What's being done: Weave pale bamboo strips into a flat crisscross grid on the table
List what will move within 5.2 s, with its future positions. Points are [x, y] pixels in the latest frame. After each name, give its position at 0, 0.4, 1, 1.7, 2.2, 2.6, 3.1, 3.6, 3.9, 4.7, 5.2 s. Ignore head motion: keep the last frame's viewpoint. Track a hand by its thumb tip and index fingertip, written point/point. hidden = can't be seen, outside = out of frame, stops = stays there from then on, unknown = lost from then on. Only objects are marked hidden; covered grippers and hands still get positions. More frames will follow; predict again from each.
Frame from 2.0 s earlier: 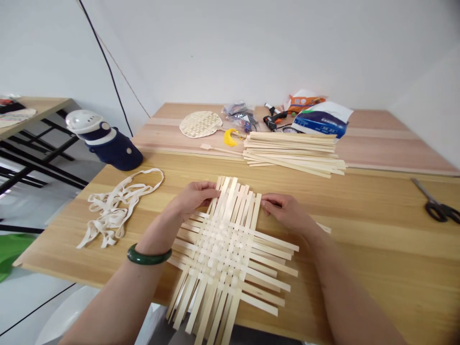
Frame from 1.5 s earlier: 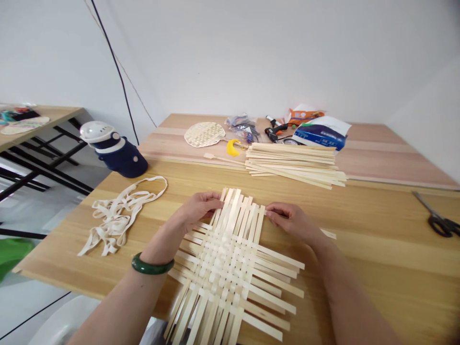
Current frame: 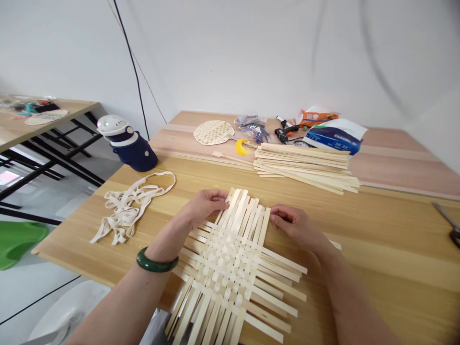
single pale bamboo strip: [276, 216] [276, 218] [276, 218] [269, 219] [265, 217] [264, 217] [266, 219] [268, 216] [265, 215] [260, 215] [250, 209]
left hand: [236, 208]/[231, 200] [233, 201]/[230, 199] [234, 203]/[228, 199] [225, 202]/[227, 186] [225, 206]/[215, 213] [223, 211]/[216, 215] [231, 207]/[215, 212] [227, 200]/[224, 206] [226, 204]/[221, 205] [224, 197]/[224, 201] [228, 202]/[218, 186]
right hand: [270, 217]/[270, 223] [270, 218]/[269, 223] [271, 220]/[271, 224] [267, 218]/[258, 217] [266, 218]/[258, 215] [266, 218]/[260, 216] [267, 216]/[264, 194] [275, 222]/[277, 229] [277, 223]/[279, 234] [273, 224]/[278, 237] [268, 221]/[281, 233]

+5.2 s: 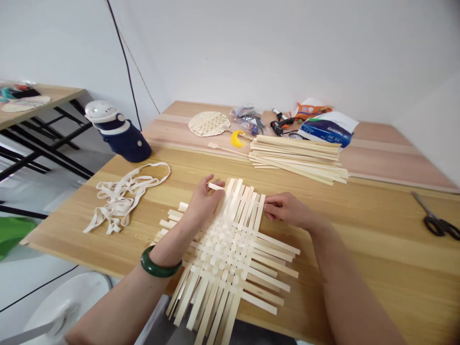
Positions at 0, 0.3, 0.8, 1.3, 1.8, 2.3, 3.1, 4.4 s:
woven bamboo strip grid: [226, 252] [224, 246] [224, 244] [221, 242] [239, 234] [239, 231] [240, 232] [241, 235]
single pale bamboo strip: [245, 197] [249, 197] [243, 196] [235, 196] [247, 192] stops
left hand: [224, 191]/[213, 176] [224, 186]/[218, 174] [229, 256]/[231, 220] [235, 269]/[231, 224] [252, 250]/[247, 217] [241, 209]/[230, 186] stops
right hand: [261, 208]/[274, 219] [273, 211]/[276, 217] [273, 205]/[269, 208] [256, 202]/[254, 205] [254, 207]/[257, 195] [249, 205]/[257, 191] [268, 198]/[264, 192] [275, 196]/[270, 198]

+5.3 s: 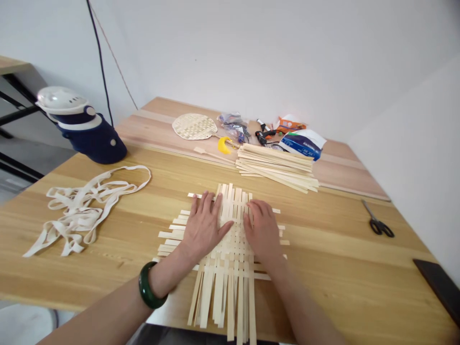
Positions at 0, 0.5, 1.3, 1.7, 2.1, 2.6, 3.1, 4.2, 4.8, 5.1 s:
left hand: [231, 220]/[220, 195] [228, 218]/[227, 201] [230, 216]/[223, 193] [231, 219]/[221, 193] [232, 219]/[222, 193] [230, 219]/[225, 197] [231, 219]/[223, 196] [231, 221]/[222, 199] [232, 221]/[222, 207] [231, 221]/[220, 213]
right hand: [248, 213]/[245, 205] [236, 217]/[240, 204] [262, 207]/[257, 206] [258, 202]/[255, 206] [259, 203]/[253, 200] [238, 210]/[238, 201] [239, 209]/[237, 203] [239, 211]/[236, 206] [239, 211]/[236, 209] [239, 210]/[236, 213]

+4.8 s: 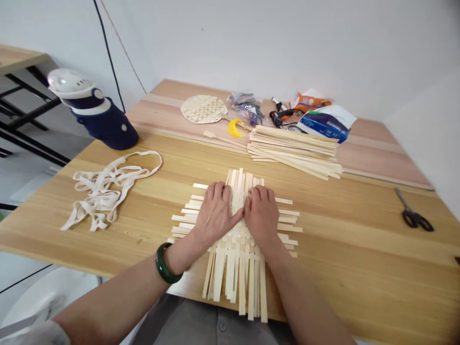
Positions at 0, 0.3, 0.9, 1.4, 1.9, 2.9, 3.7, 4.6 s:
woven bamboo strip grid: [240, 227] [240, 228] [240, 230] [238, 230] [242, 214] stops
left hand: [242, 207]/[232, 192] [242, 207]/[230, 199] [239, 208]/[230, 193] [230, 266]/[233, 210] [232, 230]/[233, 190] [242, 199]/[237, 185] [243, 195]/[237, 187] [233, 193]/[233, 185]
right hand: [250, 197]/[247, 195] [250, 196]/[247, 199] [259, 198]/[254, 194] [258, 255]/[262, 215] [261, 224]/[261, 201] [252, 196]/[248, 184] [252, 194]/[248, 185] [257, 196]/[250, 188]

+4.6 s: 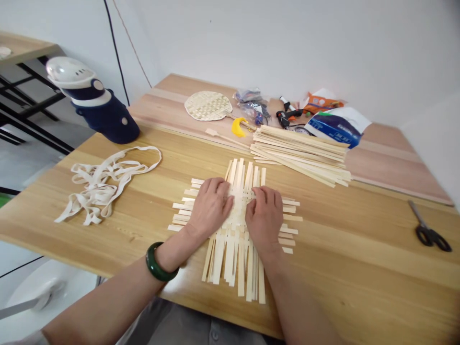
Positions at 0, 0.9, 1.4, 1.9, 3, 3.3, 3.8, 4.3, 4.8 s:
left hand: [231, 195]/[232, 187] [242, 201]/[237, 191] [242, 201]/[238, 194] [239, 202]/[245, 191] [246, 201]/[244, 194] [246, 201]/[244, 196] [245, 201]/[243, 197] [209, 187]/[217, 181] [221, 204]/[228, 192]
right hand: [257, 200]/[250, 191] [251, 198]/[247, 194] [251, 199]/[247, 197] [262, 203]/[255, 194] [257, 199]/[249, 197] [256, 198]/[249, 199] [255, 199]/[250, 200] [265, 203]/[257, 194] [289, 200]/[282, 198]

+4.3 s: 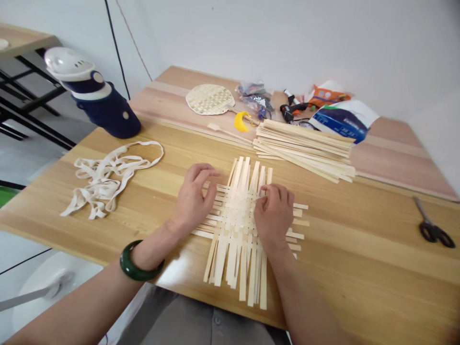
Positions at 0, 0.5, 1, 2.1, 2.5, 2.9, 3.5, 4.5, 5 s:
woven bamboo strip grid: [243, 218] [242, 218] [243, 219] [243, 218] [244, 218] [244, 218] [243, 219] [244, 224] [234, 242]
single pale bamboo strip: [247, 194] [247, 194] [248, 195] [249, 196] [250, 196] [249, 196] [249, 197] [251, 201] [243, 213]
left hand: [212, 182]/[220, 176] [223, 199]/[230, 187] [232, 197]/[236, 185] [245, 204]/[248, 193] [246, 203]/[247, 195] [245, 203]/[247, 195] [246, 203]/[246, 199] [214, 194]/[218, 178] [219, 200]/[216, 202]
right hand: [268, 198]/[260, 189] [292, 196]/[285, 193] [273, 201]/[266, 192] [255, 199]/[252, 197] [257, 200]/[252, 196] [256, 200]/[251, 196] [255, 201]/[251, 199] [286, 214]/[284, 212] [279, 226]/[279, 224]

